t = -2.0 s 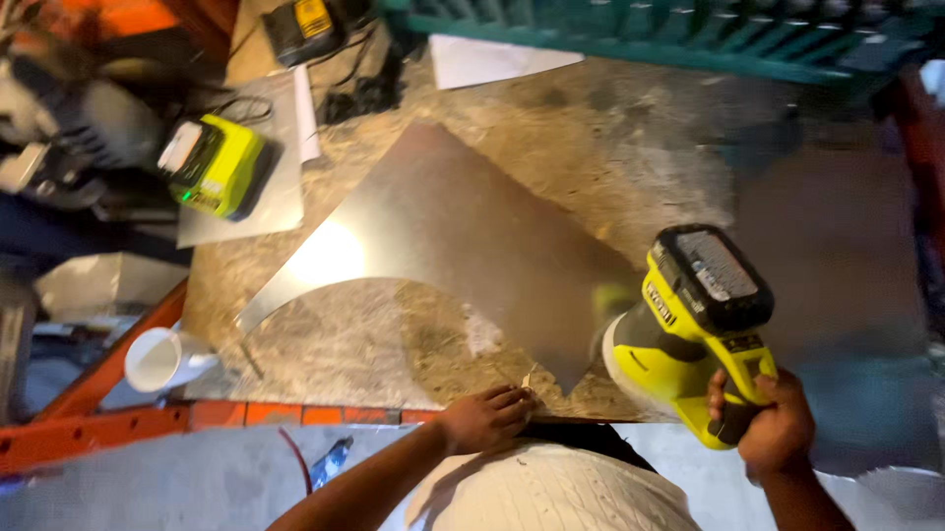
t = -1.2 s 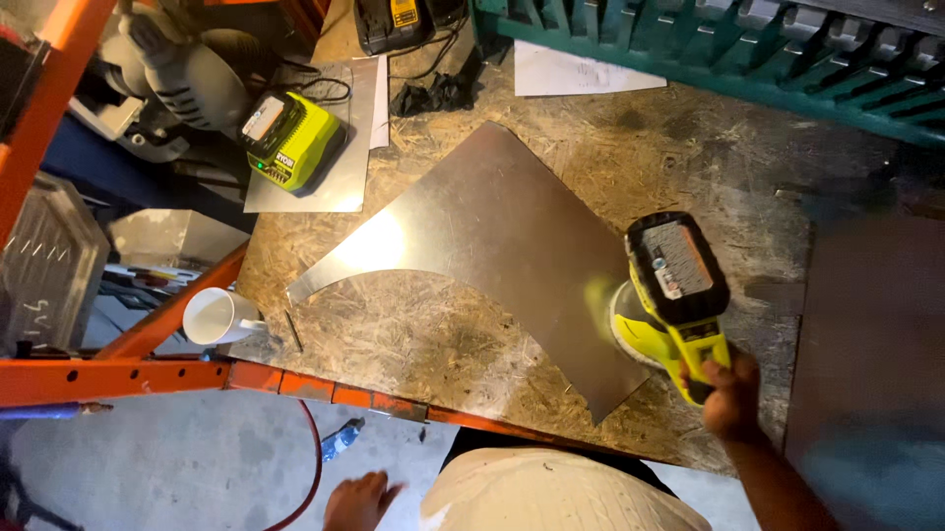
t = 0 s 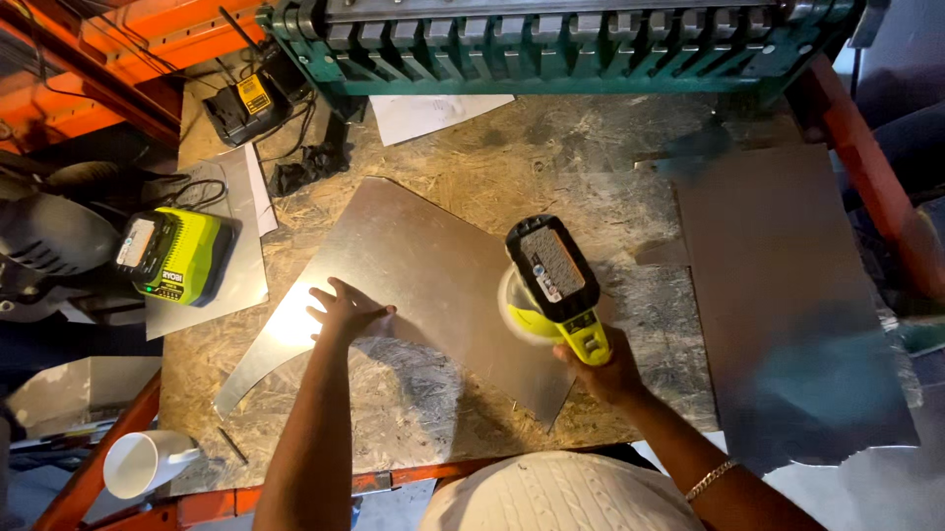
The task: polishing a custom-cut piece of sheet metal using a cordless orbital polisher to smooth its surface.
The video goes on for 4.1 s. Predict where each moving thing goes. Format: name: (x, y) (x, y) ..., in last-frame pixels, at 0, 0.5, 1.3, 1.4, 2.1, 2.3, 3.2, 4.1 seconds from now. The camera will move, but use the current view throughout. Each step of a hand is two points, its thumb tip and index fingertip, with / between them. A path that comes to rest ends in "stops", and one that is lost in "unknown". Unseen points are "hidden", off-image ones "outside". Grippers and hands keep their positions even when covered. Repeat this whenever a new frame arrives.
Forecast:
yellow-green Ryobi cordless orbital polisher: (554, 289) (589, 297) (581, 290) (577, 288) (530, 260) (510, 252) (439, 217) (384, 174)
left hand: (393, 308)/(330, 278) (389, 307)/(328, 280) (388, 308)/(323, 281) (387, 308)/(322, 281) (322, 320)/(318, 289) (311, 321)/(319, 298) (303, 314)/(314, 298) (310, 308)/(316, 293)
right hand: (560, 356)/(563, 345) (604, 361)/(608, 345) (599, 355)/(608, 353) (594, 352)/(602, 348) (543, 318)/(548, 310) (524, 309)/(530, 301) (452, 272)/(457, 266) (404, 229)/(406, 222)

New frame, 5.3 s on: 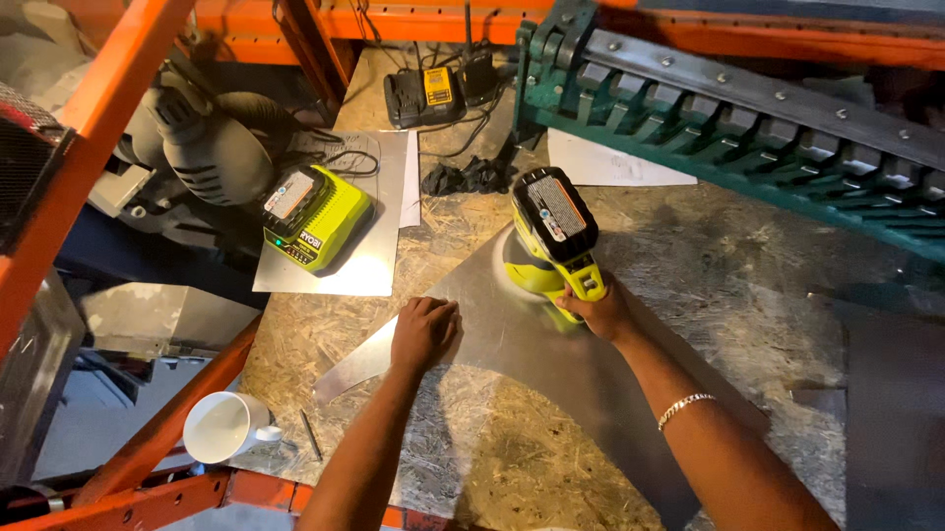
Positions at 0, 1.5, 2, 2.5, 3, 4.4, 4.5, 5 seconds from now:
yellow-green Ryobi cordless orbital polisher: (551, 243) (741, 403) (762, 441) (751, 428) (734, 426) (739, 432) (746, 427) (743, 425)
left hand: (456, 319)/(457, 308) (498, 364)/(459, 313) (496, 361)/(472, 326) (520, 382)/(527, 348) (558, 394)/(575, 352) (644, 360)/(658, 373) (610, 350)/(624, 364) outside
right hand: (558, 301)/(567, 297) (742, 471)/(755, 462) (760, 520)/(769, 516) (750, 507)/(757, 503) (730, 506)/(739, 502) (734, 509)/(744, 502) (738, 505)/(748, 499) (733, 501)/(745, 493)

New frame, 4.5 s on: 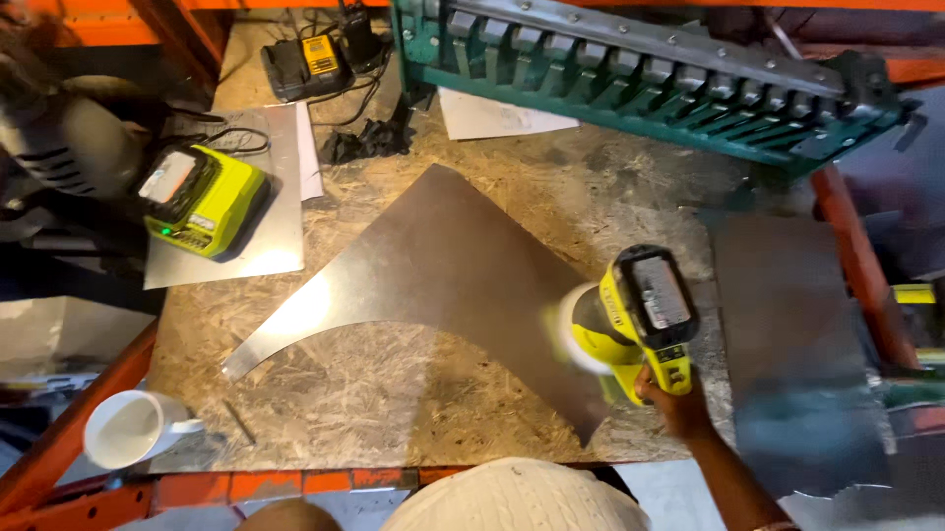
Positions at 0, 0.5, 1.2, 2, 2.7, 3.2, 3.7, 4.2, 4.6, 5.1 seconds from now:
yellow-green Ryobi cordless orbital polisher: (633, 322) (631, 321) (626, 318) (636, 361) (562, 288) (479, 215) (413, 185) (423, 214) (467, 239) (505, 263)
left hand: (485, 245)/(503, 261) (625, 437)/(634, 466) (488, 295)/(500, 316) (379, 306)/(353, 285) (384, 313)/(346, 282) (386, 312)/(328, 269) (392, 307)/(332, 265) (392, 306)/(337, 266) unknown
right hand: (636, 387)/(642, 380) (633, 386)/(640, 377) (630, 382)/(637, 374) (642, 430)/(650, 424) (571, 353)/(578, 343) (500, 275)/(501, 267) (437, 242)/(439, 235) (449, 270)/(448, 265) (490, 298)/(491, 293) (528, 321)/(529, 316)

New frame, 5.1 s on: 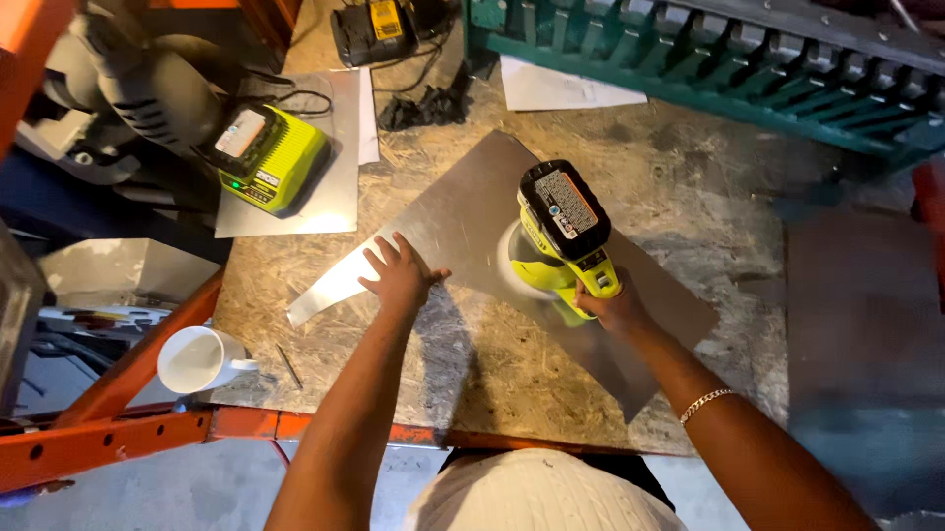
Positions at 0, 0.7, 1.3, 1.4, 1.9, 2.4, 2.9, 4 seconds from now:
yellow-green Ryobi cordless orbital polisher: (558, 239) (650, 291) (692, 340) (689, 346) (661, 343) (623, 317) (625, 295) (522, 209)
left hand: (442, 273)/(396, 235) (454, 276)/(398, 238) (461, 277)/(404, 240) (461, 276)/(403, 241) (459, 278)/(400, 251) (420, 280)/(393, 247) (417, 274)/(392, 248) (403, 275)/(389, 267)
right hand: (576, 300)/(578, 295) (658, 358)/(662, 349) (705, 415)/(709, 407) (704, 422)/(705, 412) (677, 419)/(677, 413) (623, 390)/(631, 391) (629, 362)/(635, 359) (534, 273)/(541, 270)

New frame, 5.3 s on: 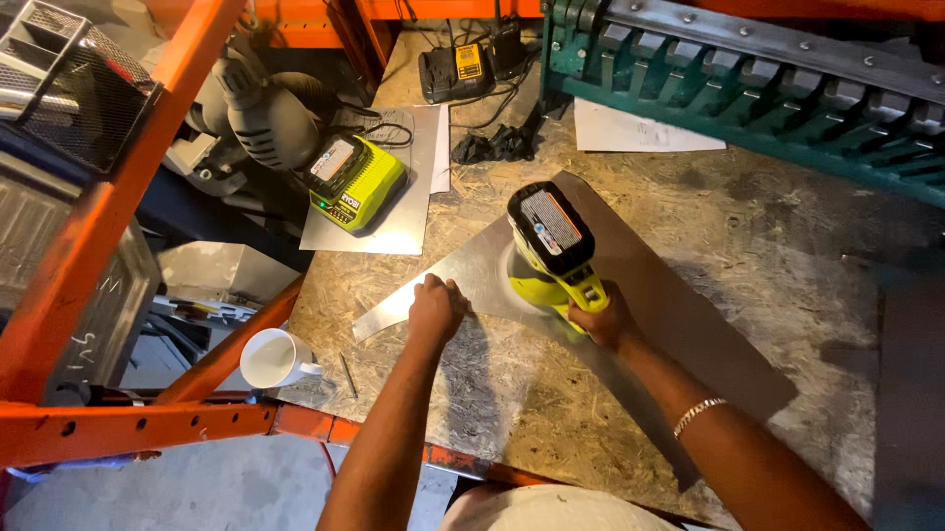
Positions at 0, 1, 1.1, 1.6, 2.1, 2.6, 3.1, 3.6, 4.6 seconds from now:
yellow-green Ryobi cordless orbital polisher: (552, 254) (641, 323) (654, 330) (713, 373) (740, 433) (694, 418) (652, 361) (612, 309) (502, 234)
right hand: (570, 312)/(571, 308) (653, 391)/(660, 390) (664, 401)/(674, 402) (712, 452)/(725, 439) (736, 518)/(747, 516) (696, 501)/(703, 502) (658, 435)/(660, 430) (612, 378)/(622, 375) (518, 292)/(520, 289)

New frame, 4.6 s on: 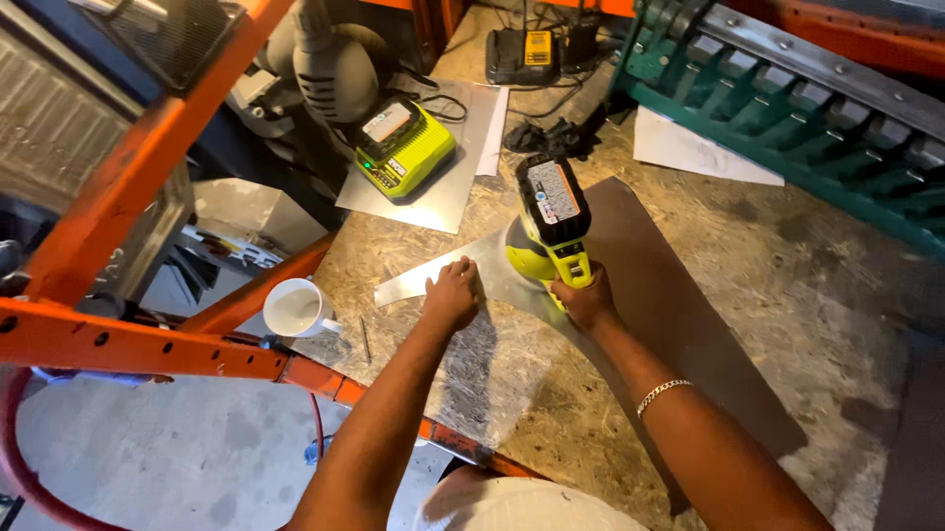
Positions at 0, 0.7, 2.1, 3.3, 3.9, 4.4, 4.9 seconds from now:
yellow-green Ryobi cordless orbital polisher: (549, 226) (561, 248) (729, 435) (684, 402) (625, 322) (583, 283) (568, 253)
left hand: (476, 295)/(473, 264) (469, 295)/(474, 265) (493, 300)/(476, 263) (494, 301)/(478, 268) (487, 303)/(480, 275) stops
right hand: (553, 286)/(557, 284) (566, 308)/(569, 305) (718, 509)/(726, 510) (676, 474)/(684, 476) (621, 390)/(630, 393) (587, 350)/(590, 346) (565, 318)/(569, 310)

